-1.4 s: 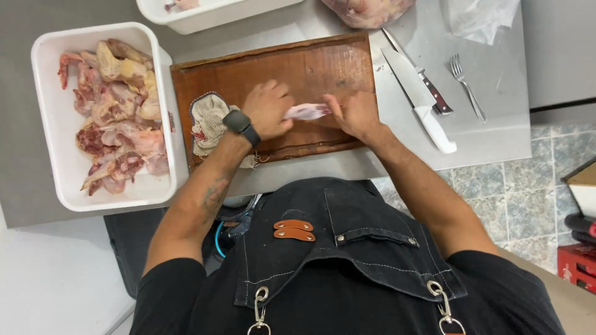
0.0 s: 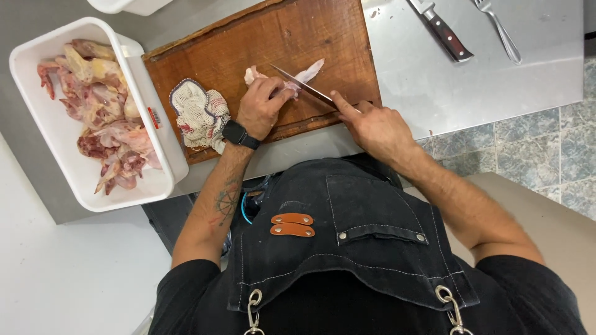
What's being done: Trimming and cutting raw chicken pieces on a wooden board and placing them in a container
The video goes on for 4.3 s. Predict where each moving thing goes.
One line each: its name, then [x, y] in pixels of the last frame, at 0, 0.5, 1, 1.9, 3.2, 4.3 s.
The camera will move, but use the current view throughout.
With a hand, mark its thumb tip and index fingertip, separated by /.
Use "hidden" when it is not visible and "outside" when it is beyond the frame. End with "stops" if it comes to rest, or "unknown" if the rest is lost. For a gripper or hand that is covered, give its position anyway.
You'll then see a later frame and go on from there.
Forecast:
white-handled knife: [330, 100] [298, 86] [319, 116] [323, 93] [288, 89] [244, 104]
raw chicken wing: [270, 84] [263, 79] [256, 81] [255, 86] [261, 82] [261, 77]
chicken wing tip: hidden hidden [294, 71] [305, 54] [312, 33] [312, 33]
left hand: [289, 93]/[290, 92] [285, 86]/[286, 84] [277, 90]/[279, 90] [276, 94]/[276, 93] [251, 107]/[252, 85] [251, 125]/[251, 126]
right hand: [343, 118]/[334, 93] [324, 112]/[299, 85] [347, 144]/[324, 112] [339, 119]/[324, 89] [309, 112]/[294, 80] [278, 124]/[250, 102]

